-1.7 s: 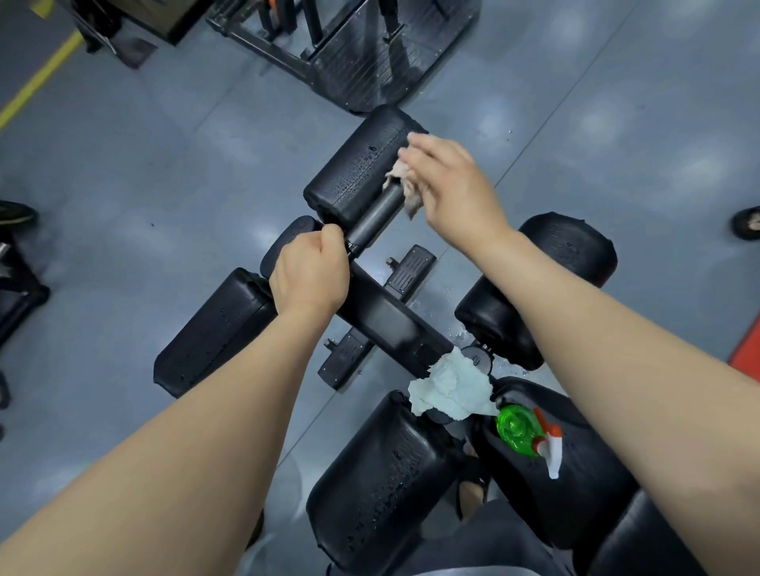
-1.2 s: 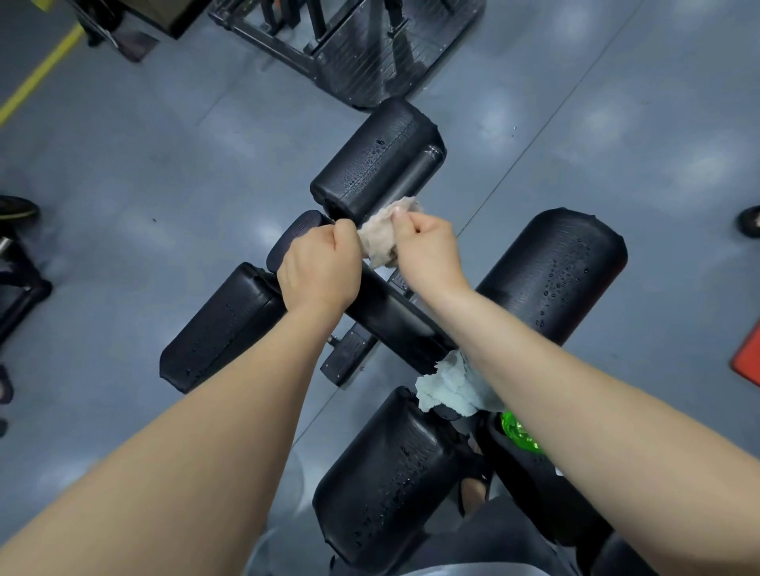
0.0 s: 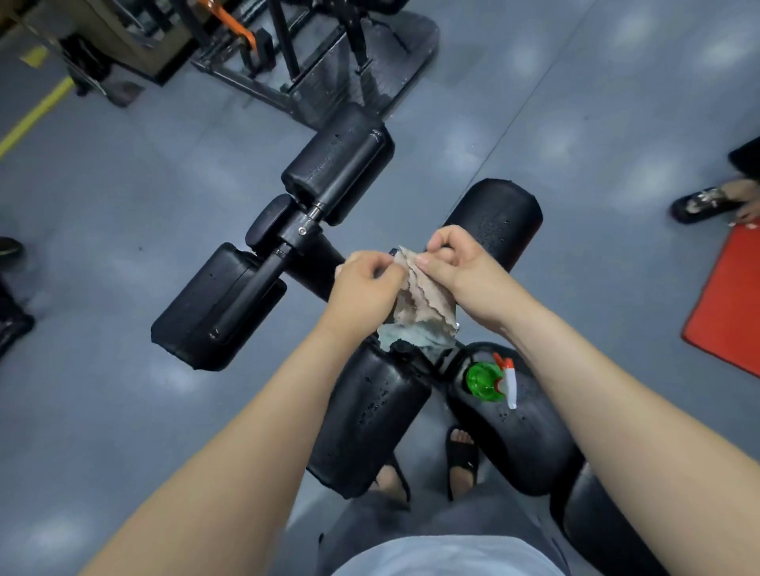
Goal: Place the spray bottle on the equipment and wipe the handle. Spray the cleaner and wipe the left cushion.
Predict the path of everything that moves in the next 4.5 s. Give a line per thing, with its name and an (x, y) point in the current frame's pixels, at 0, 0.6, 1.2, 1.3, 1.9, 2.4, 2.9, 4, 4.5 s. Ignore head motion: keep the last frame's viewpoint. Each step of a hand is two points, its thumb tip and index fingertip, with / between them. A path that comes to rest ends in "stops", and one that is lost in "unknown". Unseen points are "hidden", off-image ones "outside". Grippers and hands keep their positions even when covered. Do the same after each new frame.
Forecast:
beige cleaning cloth: (420, 297) (453, 361) (448, 366) (447, 365) (393, 366) (331, 339) (245, 332) (135, 380) (134, 405)
green spray bottle: (488, 381) (492, 381) (488, 380) (488, 380) (493, 380) (428, 331) (360, 329) (271, 401) (259, 398)
left hand: (399, 262)/(407, 275) (451, 307)/(443, 314) (447, 319)/(461, 321) (447, 322)/(467, 328) (466, 312)/(447, 311) (371, 277)/(366, 283) (258, 260)/(267, 263) (153, 323)/(157, 330) (141, 341)/(151, 333)
right hand: (415, 258)/(428, 254) (506, 374)/(522, 382) (494, 392)/(509, 386) (498, 390)/(512, 385) (476, 325)/(479, 342) (411, 304)/(392, 297) (306, 310)/(292, 305) (181, 389)/(195, 339) (183, 367)/(190, 330)

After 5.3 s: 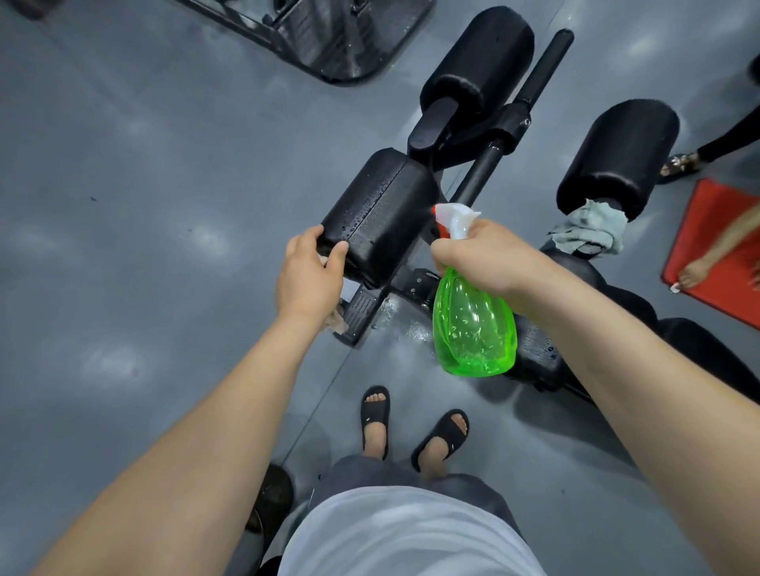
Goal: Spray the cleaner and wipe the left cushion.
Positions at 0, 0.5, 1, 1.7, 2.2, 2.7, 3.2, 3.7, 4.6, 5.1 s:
beige cleaning cloth: (336, 321) (333, 316) (334, 312) (346, 331) (334, 321) (339, 323) (336, 319) (331, 307) (341, 313) (470, 285)
green spray bottle: (473, 309) (474, 305) (469, 316) (449, 332) (438, 358) (443, 340) (440, 337) (439, 353) (450, 343) (539, 331)
left hand: (340, 241)/(321, 228) (334, 240)/(320, 235) (325, 236)/(315, 237) (342, 251)/(317, 241) (329, 240)/(312, 241) (342, 248)/(321, 239) (337, 244)/(318, 238) (322, 232)/(312, 233) (326, 226)/(320, 239) (468, 227)/(484, 231)
right hand: (437, 256)/(421, 222) (444, 246)/(432, 225) (426, 261)/(411, 223) (426, 289)/(433, 285) (410, 311)/(414, 310) (422, 288)/(430, 288) (419, 283)/(426, 282) (410, 299)/(414, 298) (417, 290)/(423, 291) (539, 248)/(553, 270)

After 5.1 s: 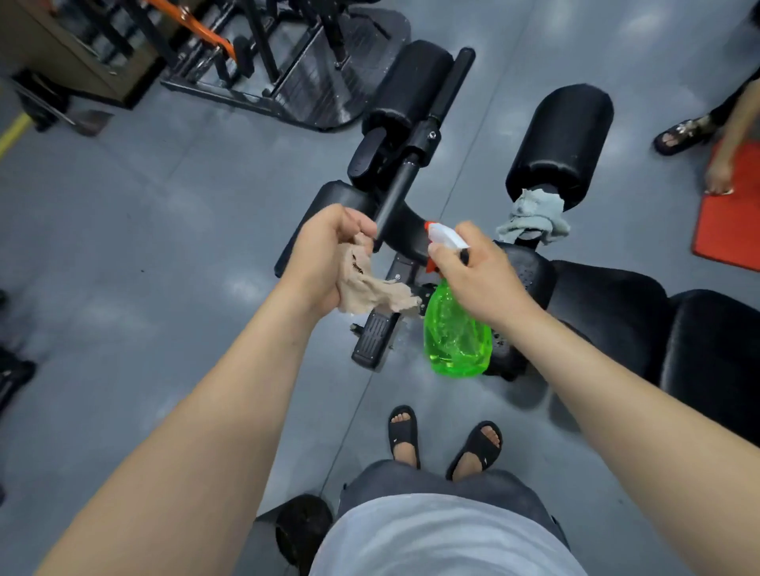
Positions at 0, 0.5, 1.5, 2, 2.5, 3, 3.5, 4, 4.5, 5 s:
beige cleaning cloth: (368, 285) (519, 284) (556, 255) (517, 252) (443, 262) (376, 272) (309, 266) (325, 253) (323, 225) (331, 191)
green spray bottle: (456, 318) (625, 325) (590, 284) (585, 273) stops
black roller cushion: (316, 219) (316, 219) (316, 219) (316, 219) (316, 219) (316, 219) (316, 219) (325, 238) stops
left hand: (354, 235)/(370, 236) (513, 243)/(531, 242) (543, 207)/(559, 206) (499, 203)/(514, 200) (415, 265)/(418, 265) (357, 281)/(358, 262) (283, 223)/(315, 254) (292, 254)/(293, 239) (279, 250)/(293, 244) (278, 250)/(295, 244)
right hand: (437, 242)/(454, 260) (628, 245)/(636, 285) (604, 282)/(611, 280) (533, 239)/(538, 244) (480, 210)/(478, 212) (393, 260)/(398, 268) (301, 261)/(310, 254) (333, 247)/(320, 244) (324, 205)/(319, 202) (332, 194)/(339, 196)

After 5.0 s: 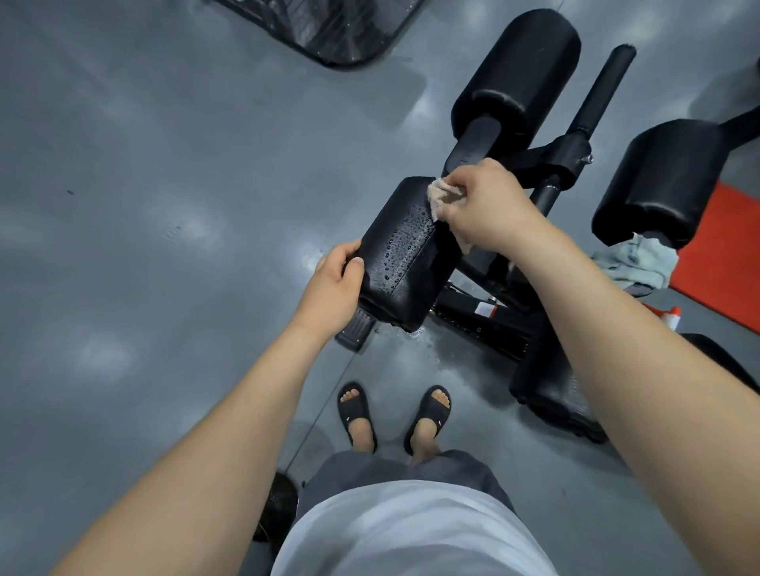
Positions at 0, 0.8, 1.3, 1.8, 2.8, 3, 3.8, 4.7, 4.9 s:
beige cleaning cloth: (443, 198) (447, 206) (434, 196) (394, 276) (397, 263) (382, 301) (421, 235) (422, 221) (401, 255)
right hand: (444, 202)/(451, 206) (446, 180)/(442, 182) (435, 195)/(446, 206) (397, 278)/(399, 286) (396, 269)/(392, 271) (390, 306)/(382, 302) (430, 231)/(424, 225) (423, 218)/(424, 221) (405, 258)/(400, 249)

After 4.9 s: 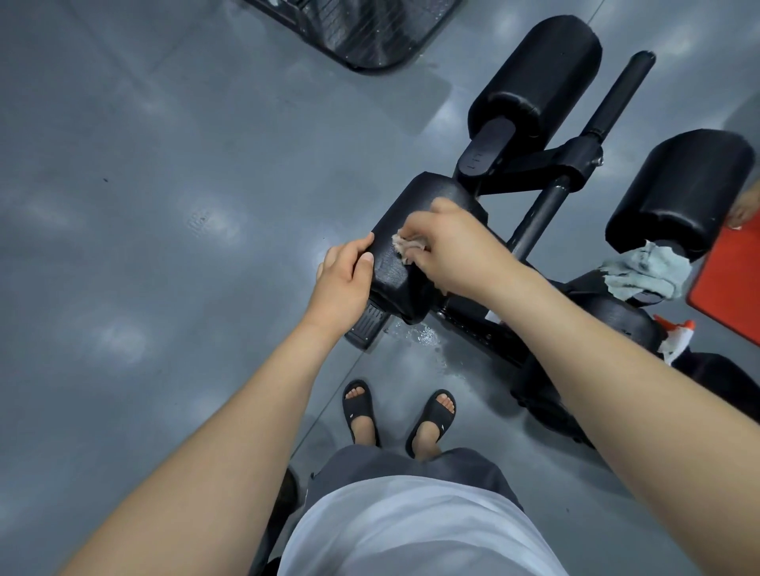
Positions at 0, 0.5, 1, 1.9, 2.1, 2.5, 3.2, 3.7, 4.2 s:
beige cleaning cloth: (406, 246) (451, 180) (413, 234) (430, 229) (406, 271) (446, 212) (416, 248) (382, 276) (412, 235)
black roller cushion: (420, 243) (419, 246) (416, 248) (414, 248) (420, 238) (418, 247) (415, 245) (416, 232) (404, 249)
left hand: (362, 255)/(369, 236) (370, 261)/(374, 240) (370, 258)/(375, 238) (369, 259)/(376, 238) (368, 259)/(375, 237) (370, 260)/(375, 239) (365, 264)/(381, 239) (360, 266)/(365, 252) (355, 270)/(367, 252)
right hand: (410, 249)/(405, 240) (460, 182)/(452, 181) (417, 221)/(405, 222) (453, 217)/(443, 216) (416, 263)/(408, 256) (463, 189)/(470, 205) (434, 242)/(432, 223) (391, 274)/(387, 264) (420, 223)/(425, 218)

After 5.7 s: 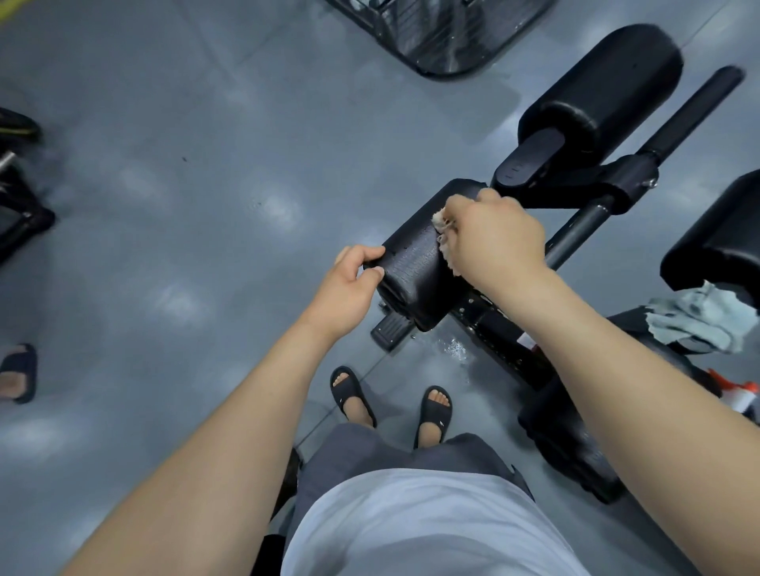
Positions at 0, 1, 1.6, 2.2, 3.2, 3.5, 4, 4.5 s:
beige cleaning cloth: (444, 235) (437, 220) (440, 221) (440, 219) (479, 189) (415, 242) (422, 241) (444, 233)
left hand: (376, 268)/(386, 255) (395, 265)/(385, 256) (403, 274)/(389, 262) (408, 280)/(391, 265) (414, 286)/(395, 266) (411, 286)/(393, 267) (412, 286)/(394, 267) (379, 283)/(390, 263)
right hand: (457, 226)/(456, 215) (460, 235)/(440, 229) (457, 236)/(440, 225) (458, 228)/(438, 232) (504, 194)/(483, 199) (445, 249)/(422, 249) (453, 248)/(427, 256) (461, 241)/(447, 238)

